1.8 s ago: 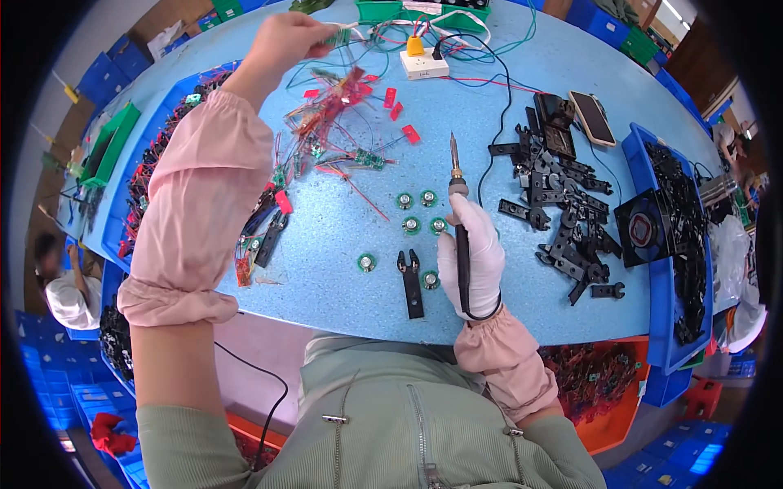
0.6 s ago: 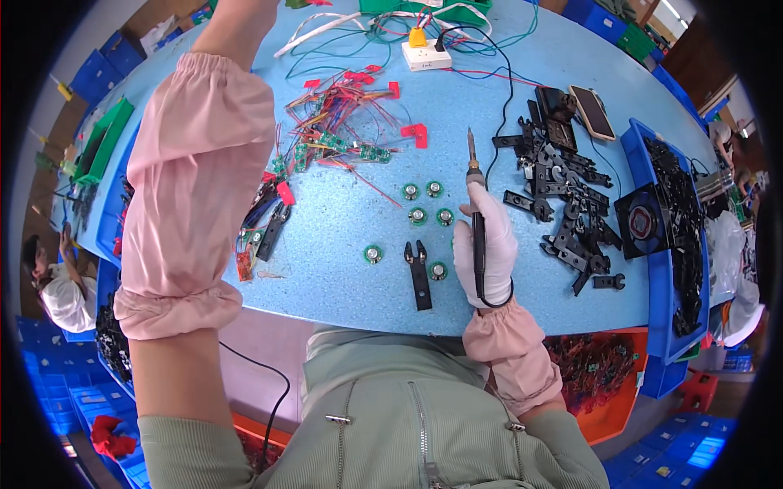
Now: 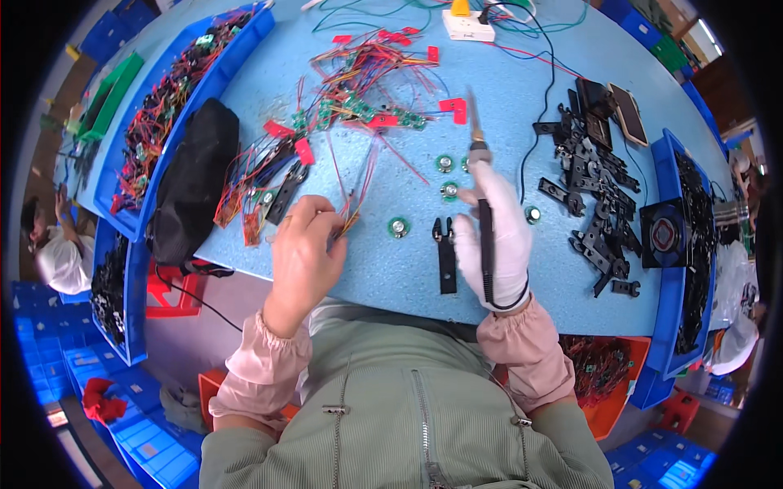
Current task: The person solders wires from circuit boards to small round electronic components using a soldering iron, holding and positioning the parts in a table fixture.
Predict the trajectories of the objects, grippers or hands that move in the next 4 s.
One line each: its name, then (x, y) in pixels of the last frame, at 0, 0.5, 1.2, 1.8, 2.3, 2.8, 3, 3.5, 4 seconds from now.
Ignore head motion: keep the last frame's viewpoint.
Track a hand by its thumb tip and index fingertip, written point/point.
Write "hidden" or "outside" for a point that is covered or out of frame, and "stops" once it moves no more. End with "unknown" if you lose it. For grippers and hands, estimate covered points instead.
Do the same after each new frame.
soldering iron: (482, 189) (370, 188) (374, 187) (438, 221) (411, 221) (389, 222) (384, 230) (409, 210) (405, 206)
circuit board with coloured wires and red tab: (350, 208) (362, 223) (370, 225) (375, 227) (375, 226) (374, 230) (374, 236) (367, 222) (369, 221)
left hand: (335, 237)/(337, 227) (354, 252)/(357, 238) (363, 257)/(365, 251) (365, 262)/(368, 255) (367, 258)/(371, 250) (361, 257)/(366, 244) (363, 259)/(369, 245) (366, 245)/(372, 237) (378, 245)/(383, 241)
right hand: (458, 225)/(465, 169) (378, 223)/(350, 172) (376, 216)/(352, 166) (427, 266)/(417, 210) (413, 263)/(396, 209) (389, 259)/(367, 208) (387, 266)/(371, 214) (407, 251)/(394, 191) (408, 244)/(388, 184)

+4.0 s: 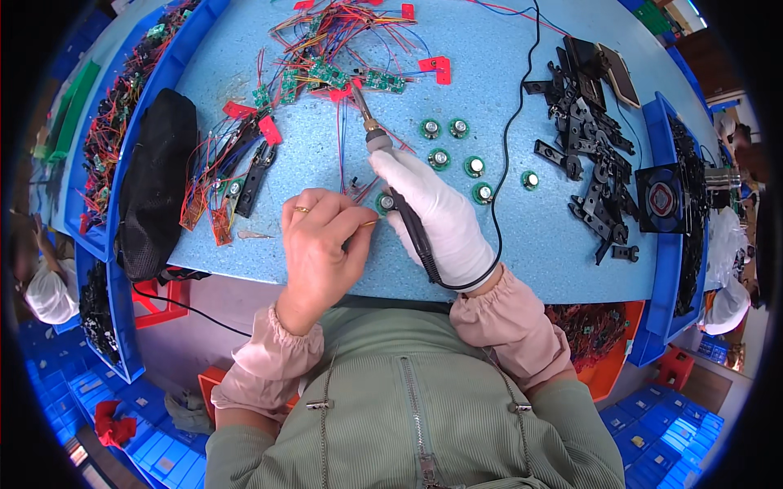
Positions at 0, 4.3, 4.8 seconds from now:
soldering iron: (391, 178) (454, 281) (452, 283)
right hand: (397, 220)/(371, 156) (449, 293)/(440, 281) (445, 293)/(438, 281)

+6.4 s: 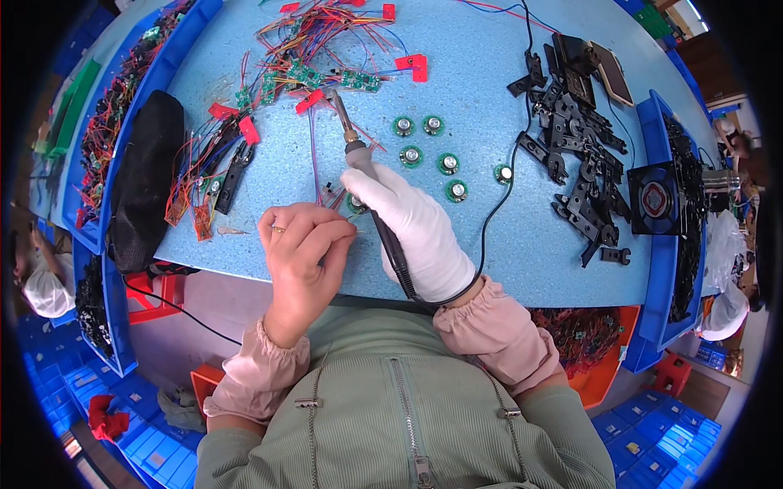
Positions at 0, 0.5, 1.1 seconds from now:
soldering iron: (369, 192) (378, 189) (428, 275)
left hand: (346, 243)/(349, 233) (358, 217)/(361, 212) (353, 213)/(358, 212)
right hand: (366, 223)/(343, 174) (362, 222)/(355, 168) (421, 285)/(420, 265)

